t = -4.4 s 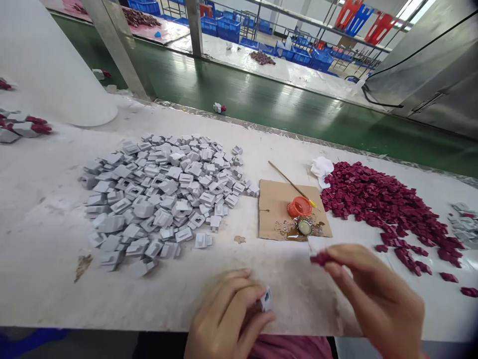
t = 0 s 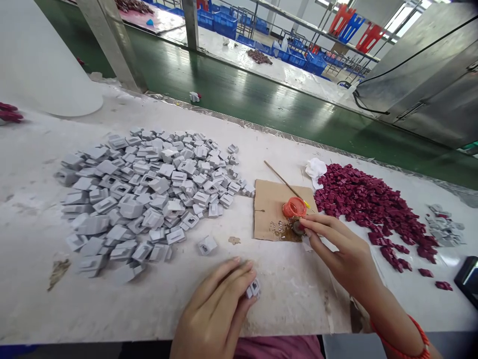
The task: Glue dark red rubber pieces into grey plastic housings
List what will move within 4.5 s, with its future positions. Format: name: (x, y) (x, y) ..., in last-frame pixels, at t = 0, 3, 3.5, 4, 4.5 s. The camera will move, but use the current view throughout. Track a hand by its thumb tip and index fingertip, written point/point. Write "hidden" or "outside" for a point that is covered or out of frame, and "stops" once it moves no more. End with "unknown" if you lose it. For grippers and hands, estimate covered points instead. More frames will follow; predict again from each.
grey plastic housing: (207, 244) hidden hidden (255, 304) (257, 294)
dark red rubber piece: hidden hidden (311, 228) (306, 227) (269, 296)
left hand: (242, 298)/(255, 277) (196, 265)/(225, 249) unknown

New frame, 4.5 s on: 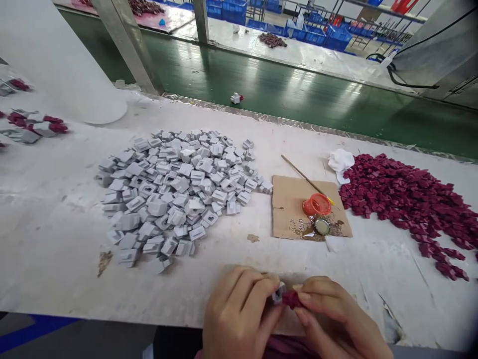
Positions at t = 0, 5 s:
right hand: (304, 311)/(300, 304) (343, 232)/(338, 224)

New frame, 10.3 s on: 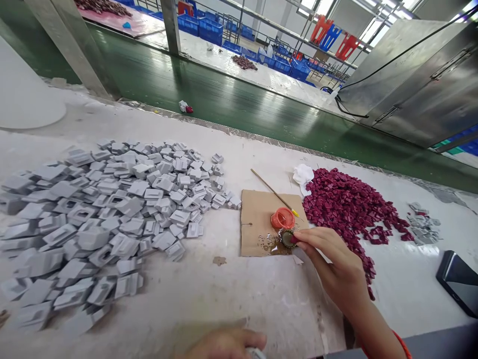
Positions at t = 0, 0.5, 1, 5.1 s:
dark red rubber piece: (295, 238) (294, 238) (257, 321) hidden
right hand: (303, 246)/(295, 238) (304, 247)/(295, 241) (268, 334)/(256, 326) (292, 292)/(287, 287)

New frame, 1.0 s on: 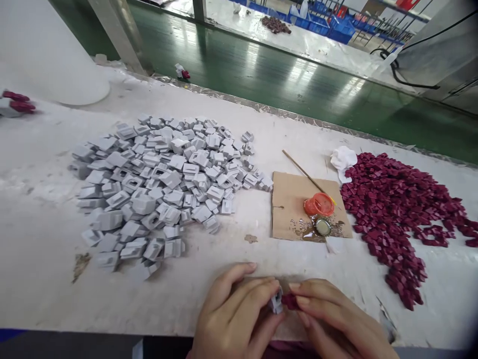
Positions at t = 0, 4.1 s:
left hand: (274, 310)/(276, 290) (268, 294)/(278, 292)
right hand: (301, 313)/(293, 305) (331, 281)/(328, 275)

